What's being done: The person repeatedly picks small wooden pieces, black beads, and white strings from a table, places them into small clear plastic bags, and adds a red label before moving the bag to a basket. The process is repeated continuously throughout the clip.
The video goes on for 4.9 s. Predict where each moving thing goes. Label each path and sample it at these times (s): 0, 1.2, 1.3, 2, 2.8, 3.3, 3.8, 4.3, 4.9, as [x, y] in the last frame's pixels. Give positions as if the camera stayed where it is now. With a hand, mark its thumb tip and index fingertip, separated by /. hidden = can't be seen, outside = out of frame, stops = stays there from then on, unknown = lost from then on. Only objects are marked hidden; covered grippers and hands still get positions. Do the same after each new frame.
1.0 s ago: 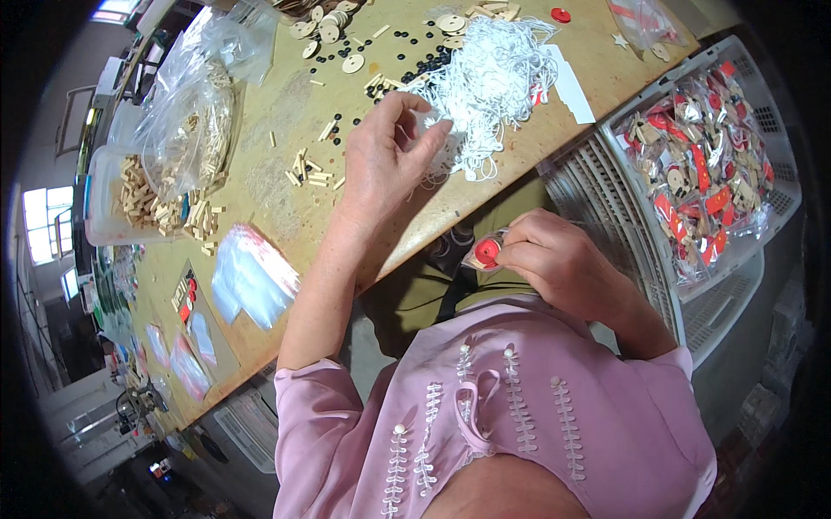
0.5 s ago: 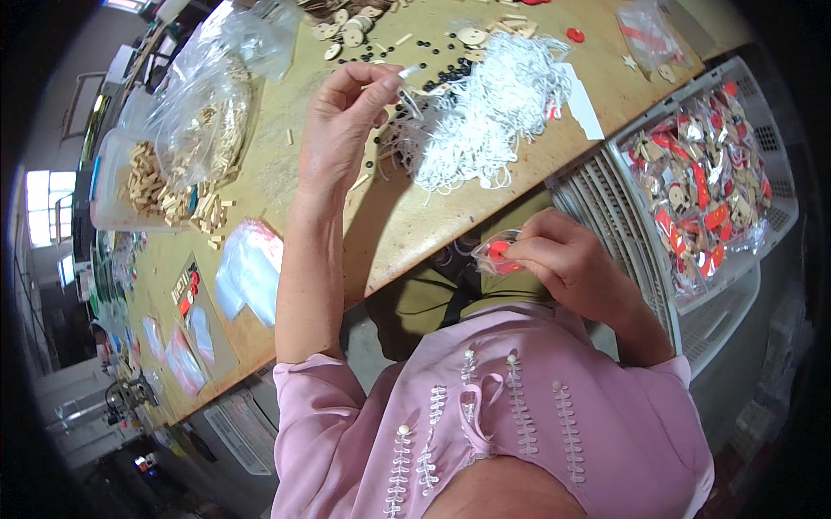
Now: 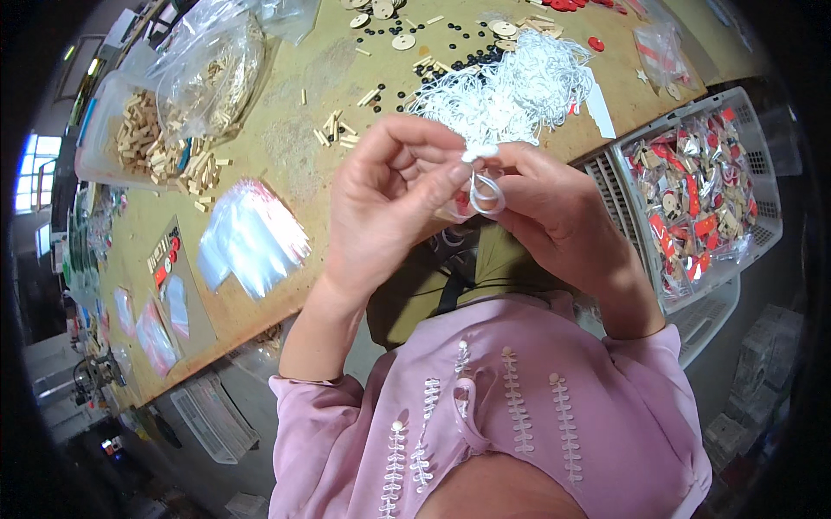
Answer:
clear zip bag with red label and wooden pieces: [467, 202] [420, 224] [419, 224] [447, 217] [426, 237] [457, 254] [459, 179] [503, 191] [471, 202]
left hand: [448, 166]/[447, 133] [404, 206]/[405, 198] [402, 204]/[404, 199] [424, 188]/[428, 195] [437, 225]/[423, 219] [401, 262]/[397, 261] [475, 212]/[471, 172] [455, 196]/[480, 150] [467, 217]/[450, 166]
right hand: [490, 208]/[471, 204] [438, 201]/[432, 198] [438, 200]/[433, 199] [465, 200]/[465, 194] [452, 219]/[444, 210] [482, 215]/[477, 217] [509, 133]/[491, 133] [526, 188]/[481, 170] [479, 240]/[461, 187]

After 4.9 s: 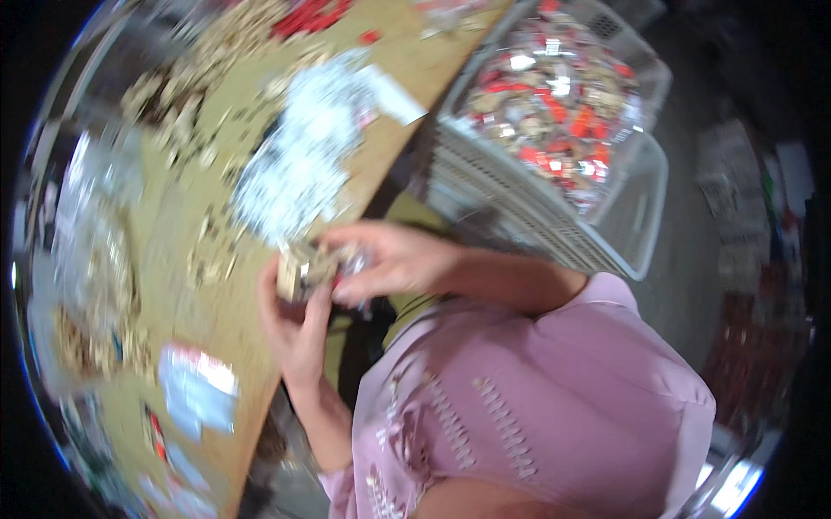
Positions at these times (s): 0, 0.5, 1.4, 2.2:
clear zip bag with red label and wooden pieces: [319, 270] [501, 128] hidden hidden
left hand: [325, 284]/[286, 250] [296, 310]/[277, 281] [223, 388]/[219, 383] [235, 397]/[232, 390]
right hand: [341, 300]/[307, 260] [522, 130]/[491, 109] [271, 259]/[232, 249] [303, 271]/[276, 270]

